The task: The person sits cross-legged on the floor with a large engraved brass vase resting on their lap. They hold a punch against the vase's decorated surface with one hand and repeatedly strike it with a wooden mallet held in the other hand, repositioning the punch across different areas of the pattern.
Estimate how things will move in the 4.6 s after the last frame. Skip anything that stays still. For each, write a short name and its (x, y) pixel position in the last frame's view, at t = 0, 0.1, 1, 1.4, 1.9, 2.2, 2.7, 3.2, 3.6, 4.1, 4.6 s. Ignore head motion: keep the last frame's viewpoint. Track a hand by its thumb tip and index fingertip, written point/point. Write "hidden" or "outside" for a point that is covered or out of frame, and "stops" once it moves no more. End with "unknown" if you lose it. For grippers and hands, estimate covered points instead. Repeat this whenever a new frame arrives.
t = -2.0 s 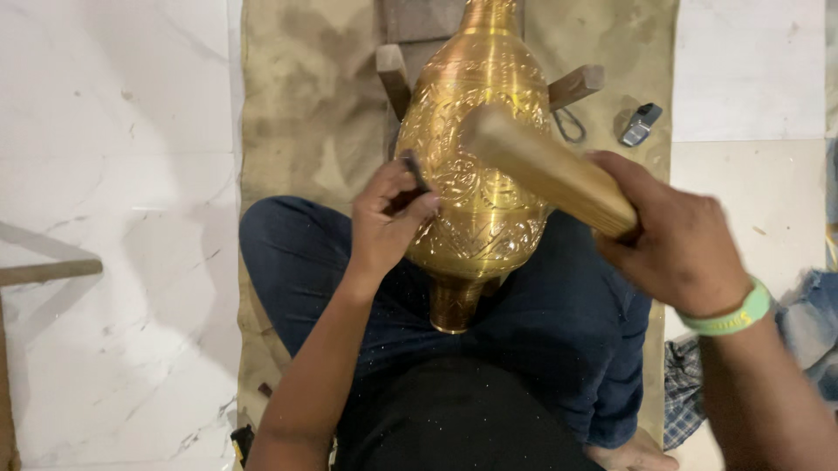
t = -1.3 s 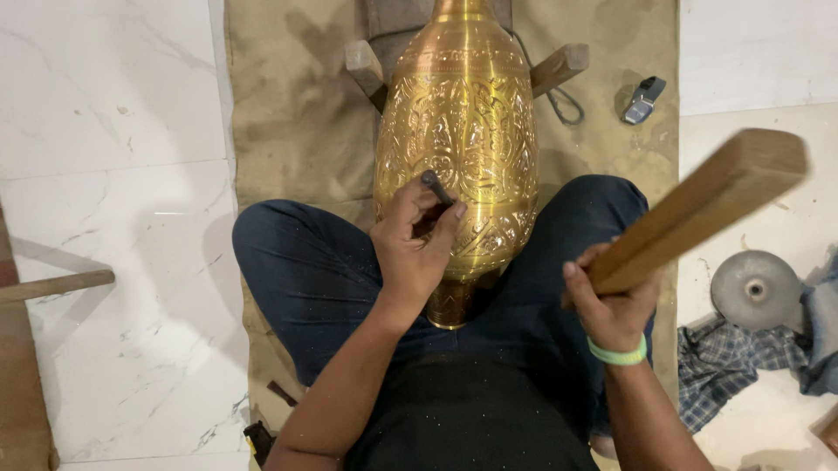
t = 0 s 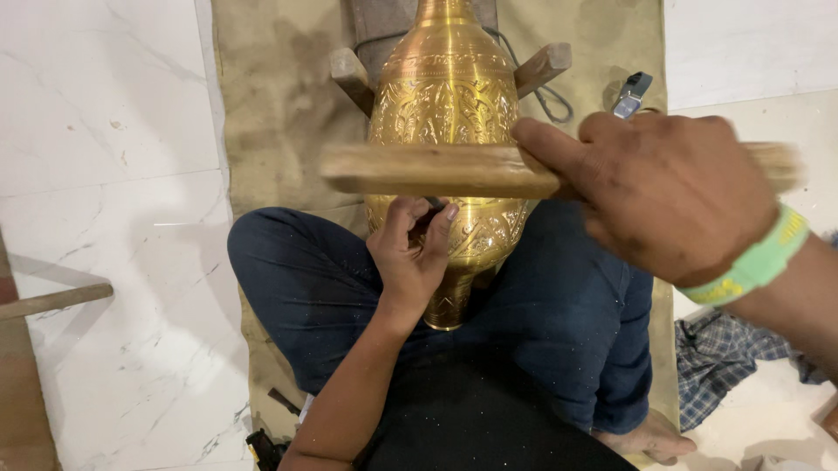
wooden mallet: (550, 171) (519, 173) (512, 170) (536, 177) (573, 176) (577, 135) (588, 163) (611, 224) (600, 234) (631, 246) (588, 254)
dark metal punch: (436, 208) (437, 208) (439, 204) (441, 205) (445, 198) (431, 195) (422, 194) (471, 197) (474, 195) (473, 199) (473, 202)
left hand: (456, 208)/(436, 200) (451, 211)/(425, 190) (456, 212)/(432, 188) (456, 211)/(434, 193) (456, 211)/(435, 181) (453, 207)/(427, 184) (446, 203)/(418, 183) (466, 222)/(476, 180) (470, 219)/(477, 177) (467, 221)/(480, 183) (466, 217)/(480, 186)
right hand: (577, 188)/(530, 125) (564, 191)/(515, 118) (578, 194)/(535, 129) (595, 214)/(546, 137) (632, 205)/(595, 135) (615, 190)/(586, 92) (627, 194)/(594, 128) (567, 276)/(600, 244) (598, 280)/(609, 224) (591, 281)/(636, 211) (585, 307)/(607, 229)

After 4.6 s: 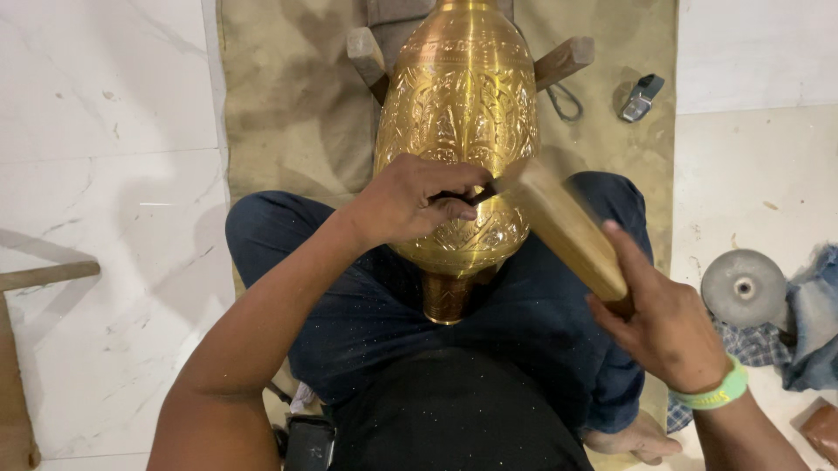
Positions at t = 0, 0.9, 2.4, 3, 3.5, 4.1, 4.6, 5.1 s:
wooden mallet: (589, 255) (603, 262) (552, 205) (543, 184) (531, 188) (550, 191) (558, 180) (562, 177)
dark metal punch: (479, 196) (485, 195) (437, 197) (440, 205) (443, 204) (451, 203) (464, 193) (465, 189)
left hand: (471, 212)/(488, 181) (470, 214)/(492, 179) (451, 210)/(434, 183) (456, 212)/(440, 185) (456, 211)/(441, 195) (463, 212)/(453, 191) (467, 209)/(460, 183) (468, 205)/(461, 177)
right hand: (583, 307)/(610, 231) (585, 313)/(630, 234) (553, 257)/(575, 195) (573, 209)/(543, 143) (572, 214)/(536, 156) (586, 214)/(551, 145) (592, 231)/(572, 150) (598, 223)/(574, 137)

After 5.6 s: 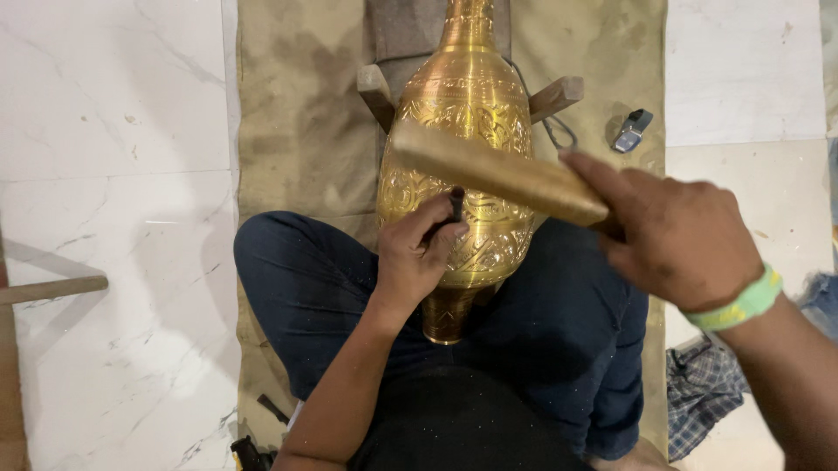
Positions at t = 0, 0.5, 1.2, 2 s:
wooden mallet: (563, 194) (573, 196) (606, 233) (635, 248)
dark metal punch: (456, 208) (446, 207) (453, 224) (469, 223)
left hand: (464, 225)/(456, 199) (460, 226)/(448, 196) (463, 235)/(451, 221) (465, 238)/(468, 215)
right hand: (597, 228)/(571, 158) (609, 228)/(589, 155) (632, 261)/(606, 188) (609, 286)/(643, 213)

